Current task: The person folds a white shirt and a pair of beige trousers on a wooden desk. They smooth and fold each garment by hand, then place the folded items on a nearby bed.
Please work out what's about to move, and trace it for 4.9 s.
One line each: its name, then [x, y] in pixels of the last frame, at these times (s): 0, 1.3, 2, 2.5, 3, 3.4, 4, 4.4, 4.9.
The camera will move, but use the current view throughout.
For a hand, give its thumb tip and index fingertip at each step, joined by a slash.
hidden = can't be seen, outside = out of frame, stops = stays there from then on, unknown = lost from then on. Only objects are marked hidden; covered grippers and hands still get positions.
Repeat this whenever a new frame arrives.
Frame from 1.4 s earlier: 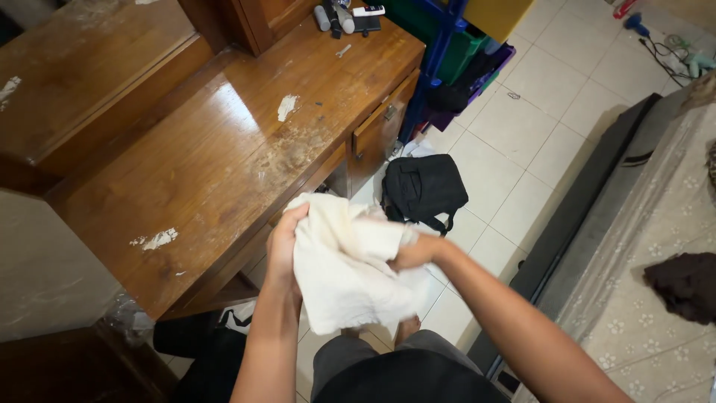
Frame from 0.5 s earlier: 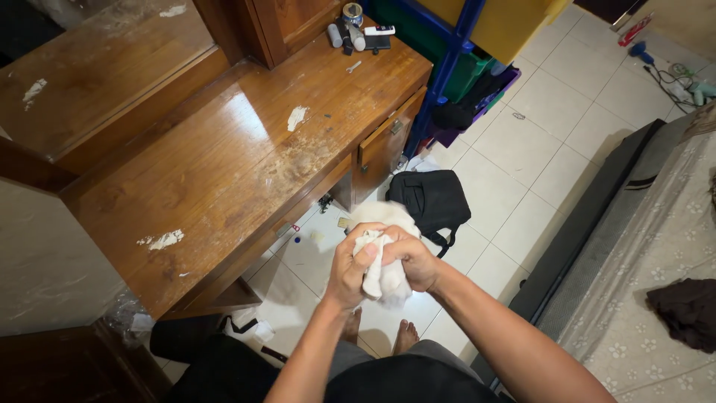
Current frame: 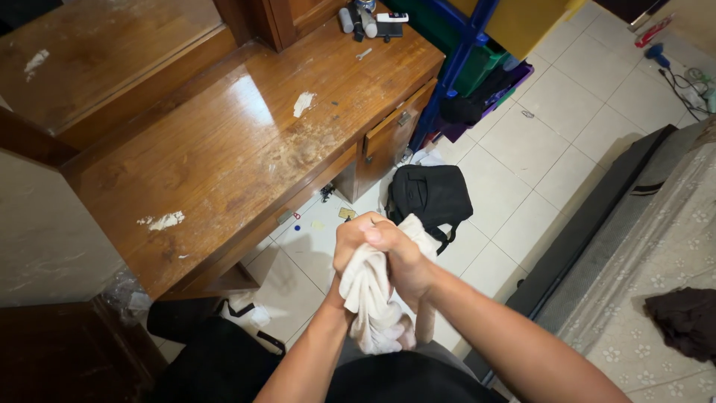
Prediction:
white long-sleeved shirt: [378, 293] [366, 215] [404, 205] [420, 178] [415, 232] [425, 207] [393, 184] [405, 190] [387, 187]
left hand: [370, 232]/[385, 234] [349, 212]/[338, 200] [288, 211]/[284, 199] [389, 221]/[373, 196] [377, 242]/[372, 227] [357, 232]/[356, 222] [265, 172]/[266, 176] [382, 226]/[378, 209] [399, 222]/[353, 167]
right hand: [371, 240]/[353, 266] [415, 176]/[405, 147] [464, 162]/[441, 159] [448, 143]/[434, 127] [423, 207]/[409, 202] [452, 138]/[446, 132] [496, 115]/[470, 106] [447, 91]/[415, 102] [389, 189]/[378, 168]

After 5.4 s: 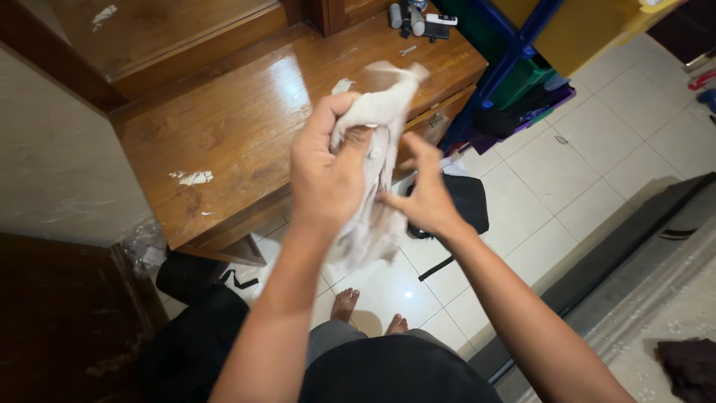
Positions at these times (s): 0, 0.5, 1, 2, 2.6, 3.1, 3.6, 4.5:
white long-sleeved shirt: [375, 168] [296, 175] [279, 184] [275, 148] [302, 162] [326, 157] [292, 185] [256, 167]
left hand: [368, 124]/[366, 110] [144, 138]/[147, 137] [112, 159]/[132, 158] [314, 152]/[307, 136] [247, 183]/[252, 154] [286, 215]/[282, 202] [189, 198]/[176, 196] [261, 161]/[239, 142]
right hand: [379, 194]/[403, 141] [415, 139]/[421, 134] [392, 79]/[384, 75] [319, 110]/[296, 127] [316, 116]/[309, 118] [362, 76]/[343, 72] [396, 145]/[389, 127] [280, 166]/[258, 146]

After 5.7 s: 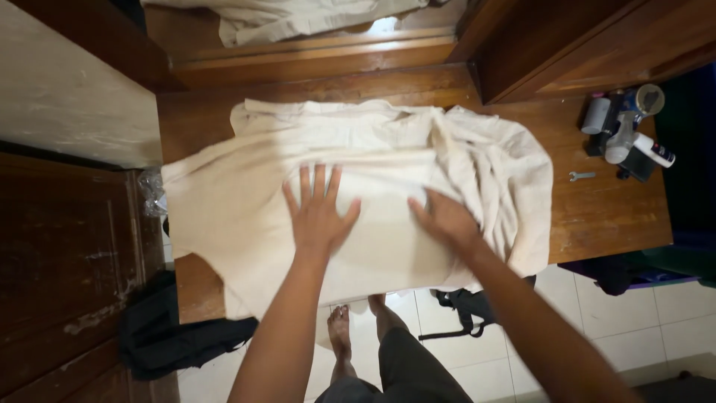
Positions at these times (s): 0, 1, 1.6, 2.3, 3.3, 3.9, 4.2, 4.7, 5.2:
white long-sleeved shirt: [369, 201] [347, 181] [352, 206] [353, 194] [443, 190] [420, 191] [426, 196] [412, 190] [415, 198]
left hand: [359, 203]/[335, 166] [276, 230]/[237, 204] [153, 231]/[169, 248] [272, 250]/[240, 225] [352, 200]/[342, 179] [228, 121]/[199, 83] [277, 171]/[246, 141] [214, 155]/[240, 151] [252, 174]/[246, 182]
right hand: [411, 202]/[426, 188] [416, 196]/[428, 160] [308, 273]/[302, 237] [341, 250]/[344, 211] [422, 203]/[443, 184] [304, 185]/[307, 158] [299, 180]/[301, 147] [313, 175]/[321, 140] [322, 176]/[331, 143]

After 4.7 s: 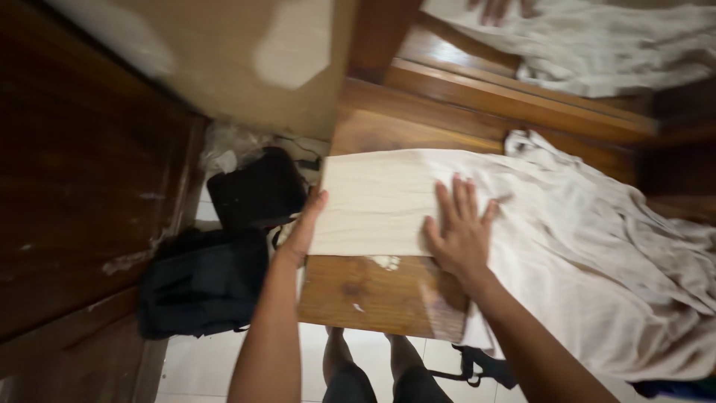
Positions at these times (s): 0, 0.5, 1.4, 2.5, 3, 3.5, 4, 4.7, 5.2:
white long-sleeved shirt: [565, 252] [549, 254] [600, 287] [630, 289] [631, 265] [599, 278] [565, 286] [529, 270] [576, 279]
left hand: [323, 193]/[335, 184] [330, 203]/[313, 208] [443, 268]/[434, 229] [439, 275]/[426, 237] [451, 234]/[418, 189] [390, 276]/[348, 234] [350, 312]/[307, 282] [268, 303]/[254, 307] [362, 282]/[344, 280]
right hand: [429, 219]/[441, 183] [434, 220]/[446, 185] [440, 223]/[450, 203] [476, 279]/[483, 249] [456, 234]/[467, 195] [446, 288]/[452, 248] [495, 316]/[494, 274] [523, 333]/[528, 300] [440, 272]/[416, 240]

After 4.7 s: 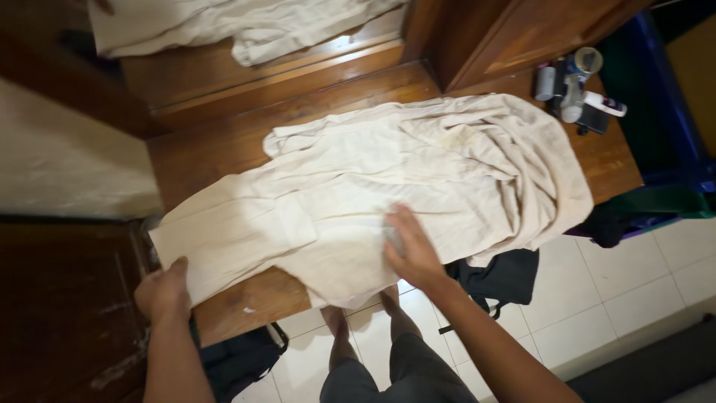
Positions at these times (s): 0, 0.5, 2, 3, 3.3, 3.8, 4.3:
white long-sleeved shirt: [397, 196] [390, 182] [393, 175] [400, 171] [412, 162] [437, 147] [430, 157]
left hand: [184, 257]/[179, 265] [200, 206]/[187, 207] [268, 219]/[233, 201] [513, 179]/[505, 147] [505, 179]/[498, 150] [502, 177]/[497, 151] [505, 167]/[511, 160]
right hand: [387, 245]/[385, 216] [287, 199]/[283, 185] [475, 182]/[493, 151] [543, 204]/[552, 193] [612, 182]/[610, 178] [640, 138]/[649, 133] [506, 198]/[519, 176]

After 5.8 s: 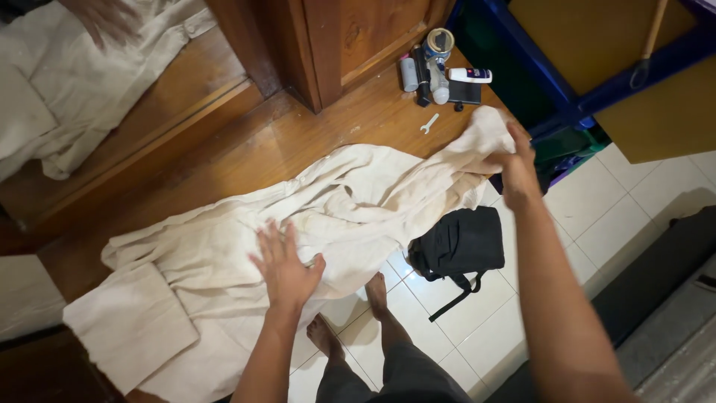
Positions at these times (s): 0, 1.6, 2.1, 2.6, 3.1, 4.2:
white long-sleeved shirt: [274, 252] [290, 249] [274, 251] [280, 248] [279, 252] [277, 263]
left hand: [323, 257]/[290, 221] [352, 209]/[344, 196] [334, 224]/[307, 193] [334, 222]/[307, 191] [397, 218]/[387, 197] [420, 208]/[410, 178]
right hand: [483, 160]/[512, 121] [386, 219]/[379, 199] [419, 169]/[422, 139] [483, 133]/[491, 113] [499, 131]/[519, 139] [416, 197]/[413, 167]

